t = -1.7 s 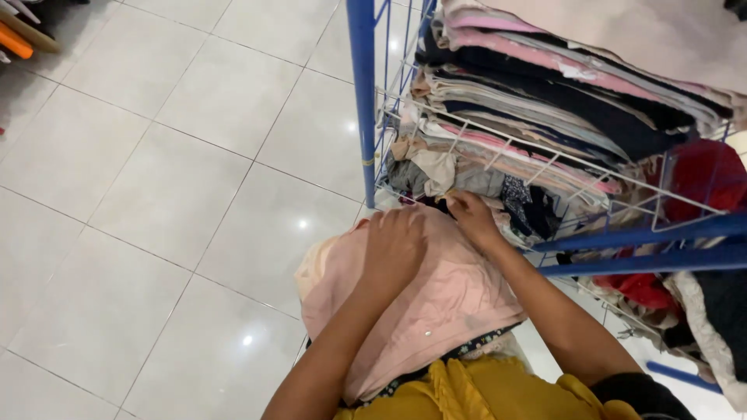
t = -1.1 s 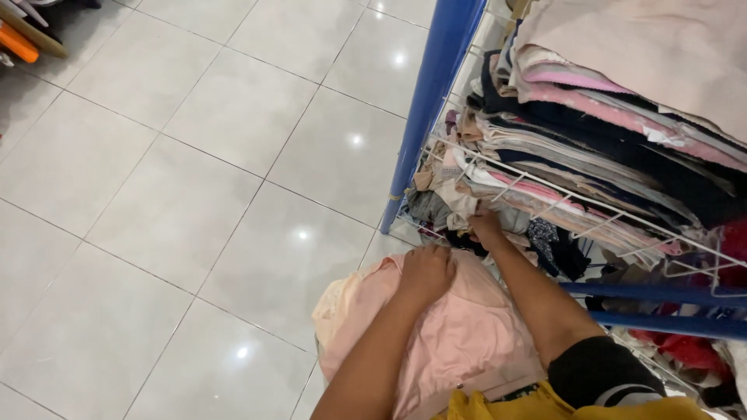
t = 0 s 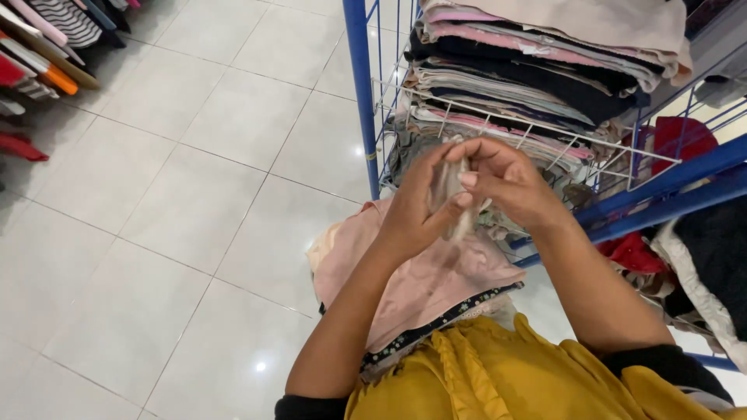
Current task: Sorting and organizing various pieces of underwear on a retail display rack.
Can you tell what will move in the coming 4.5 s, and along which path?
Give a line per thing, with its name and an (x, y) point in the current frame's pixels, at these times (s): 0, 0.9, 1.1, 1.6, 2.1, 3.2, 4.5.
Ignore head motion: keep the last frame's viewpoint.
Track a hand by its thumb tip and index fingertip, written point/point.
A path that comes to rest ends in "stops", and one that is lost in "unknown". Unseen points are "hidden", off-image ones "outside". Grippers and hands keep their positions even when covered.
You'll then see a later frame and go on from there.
beige briefs: (458, 192) (410, 227) (409, 214) (411, 223) (431, 275) (438, 205) (416, 265)
left hand: (460, 192)/(444, 144) (316, 219)/(326, 209) (305, 194)/(317, 185) (297, 209)/(297, 197) (391, 217)/(398, 205) (309, 229)/(328, 206) (356, 350)/(364, 329)
right hand: (469, 177)/(456, 159) (483, 207)/(489, 165) (476, 199)/(480, 153) (507, 148)/(515, 141) (411, 248)/(410, 223) (549, 116)/(548, 107) (507, 275)/(490, 272)

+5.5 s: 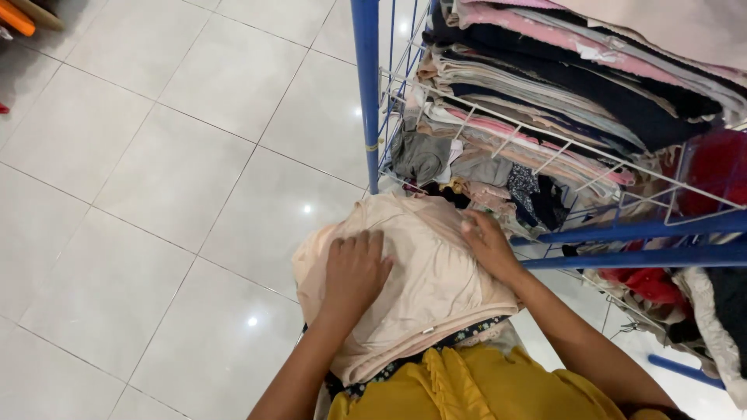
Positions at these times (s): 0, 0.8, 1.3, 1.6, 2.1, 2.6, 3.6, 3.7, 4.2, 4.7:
gray briefs with lettered waistband: (418, 155) (422, 159) (471, 179) (525, 240) (517, 272) (428, 283) (401, 234) (401, 252) (408, 287) (428, 278)
left hand: (395, 257)/(380, 232) (436, 226)/(428, 218) (428, 224)/(420, 217) (424, 229)/(424, 216) (388, 238)/(393, 221) (358, 293)/(356, 289) (255, 229)/(259, 215) (252, 278)/(256, 264) (319, 367)/(319, 357) (373, 321)/(360, 296)
right hand: (464, 226)/(464, 210) (444, 166)/(450, 170) (544, 186)/(538, 185) (591, 205)/(570, 199) (628, 203)/(582, 182) (435, 298)/(439, 279) (557, 208)/(535, 178) (555, 229)/(533, 203) (532, 304)/(508, 277) (458, 280)/(464, 245)

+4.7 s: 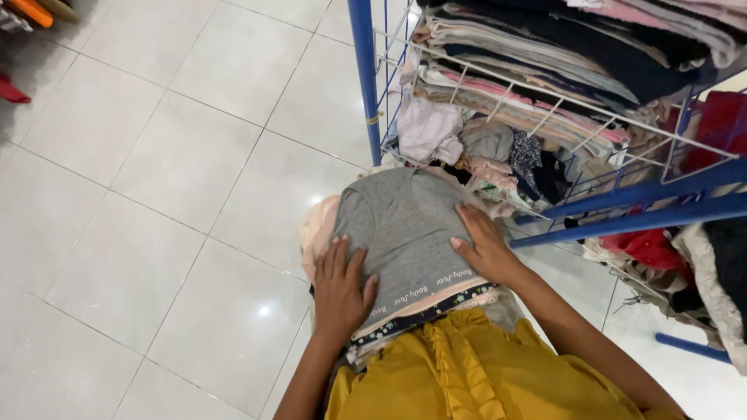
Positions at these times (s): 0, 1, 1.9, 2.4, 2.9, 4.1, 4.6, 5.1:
white briefs with blue print: (428, 129) (429, 129) (511, 169) (459, 193) (426, 196) (395, 219) (395, 242) (419, 242)
left hand: (373, 274)/(360, 250) (447, 187)/(437, 178) (438, 193)/(435, 172) (405, 211)/(382, 185) (364, 228)/(369, 213) (339, 303)/(352, 285) (369, 330)/(365, 307) (352, 310)/(355, 293)
right hand: (456, 239)/(461, 206) (449, 135)/(451, 129) (543, 156)/(537, 149) (507, 131)/(495, 114) (447, 228)/(439, 207) (504, 228)/(493, 218) (508, 255)/(492, 239) (462, 297)/(453, 267)

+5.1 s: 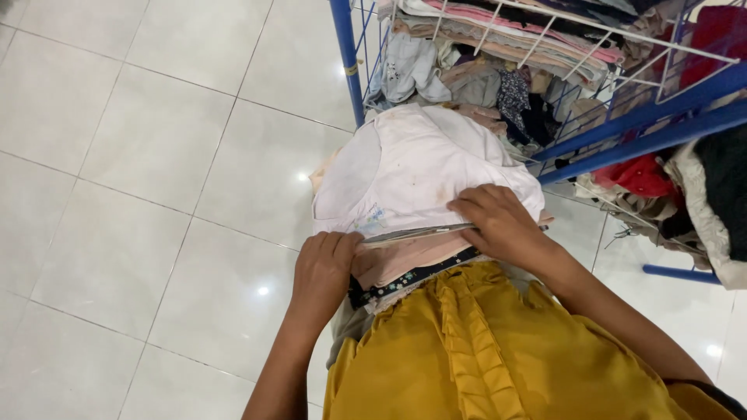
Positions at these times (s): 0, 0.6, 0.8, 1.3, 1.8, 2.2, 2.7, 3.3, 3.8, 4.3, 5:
white briefs with blue print: (418, 175) (472, 178) (473, 187) (507, 186) (495, 182) (485, 185) (489, 159) stops
black briefs: (724, 189) (724, 189) (724, 189) (724, 189) (724, 189) (724, 189) (724, 189) outside (581, 199) (559, 195) outside
left hand: (355, 254)/(357, 236) (388, 244)/(392, 235) (402, 269)/(409, 252) (430, 262)/(441, 238) (422, 259)/(433, 239) (418, 270)/(428, 247) (406, 233)/(400, 236) (512, 202)/(506, 200) (511, 186)/(536, 195) (553, 187)/(557, 170) outside
right hand: (465, 234)/(454, 205) (565, 233)/(551, 208) (562, 244)/(549, 225) (585, 259)/(575, 234) (547, 258)/(560, 221) (541, 251)/(552, 219) (683, 167)/(688, 159) outside (565, 217)/(564, 197) (604, 241)/(617, 190) outside

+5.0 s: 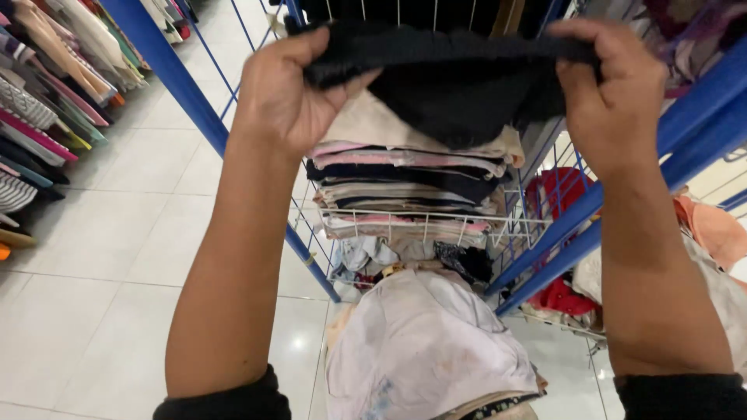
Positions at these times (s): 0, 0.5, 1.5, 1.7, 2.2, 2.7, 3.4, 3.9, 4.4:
black briefs: (449, 79) (400, 101) (390, 116) stops
underwear stack with beige lace top: (714, 286) (714, 286) (714, 286) (685, 278) (684, 276) (681, 267) (624, 297) (530, 345) outside
left hand: (318, 40)/(346, 39) (335, 121)/(318, 112) (529, 337)/(544, 326) (517, 343)/(530, 332) (512, 344)/(522, 340) (508, 345)/(518, 340) (576, 383)/(581, 362) (432, 316)/(467, 317) (309, 377)/(345, 359)
right hand: (570, 78)/(555, 52) (459, 143)/(443, 126) (579, 306)/(598, 274) (586, 299)/(596, 268) (606, 284)/(606, 274) (669, 270)/(665, 265) unknown

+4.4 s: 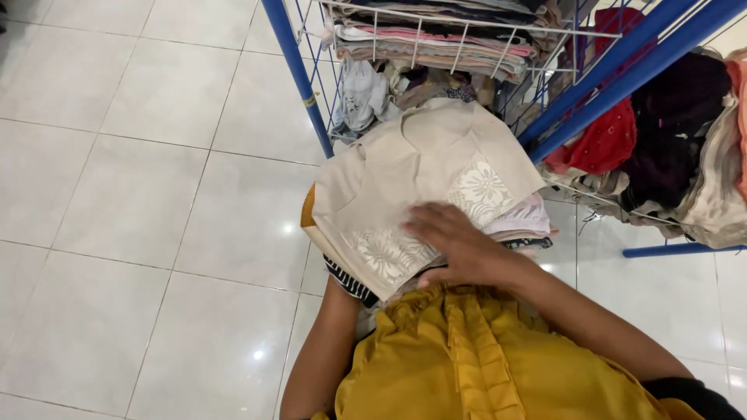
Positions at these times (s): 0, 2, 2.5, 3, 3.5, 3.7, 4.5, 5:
underwear stack with beige lace top: (420, 192) (445, 203) (465, 189) (667, 188) outside outside (687, 140) (715, 138)
pile of pink and floral underwear: (525, 241) (536, 266) (546, 267) (704, 258) outside outside (653, 199) (664, 186)
right hand: (426, 274)/(408, 217) (535, 226)/(502, 217) (550, 238)/(514, 224) outside outside outside (744, 219)/(716, 218) (645, 246)/(628, 249)

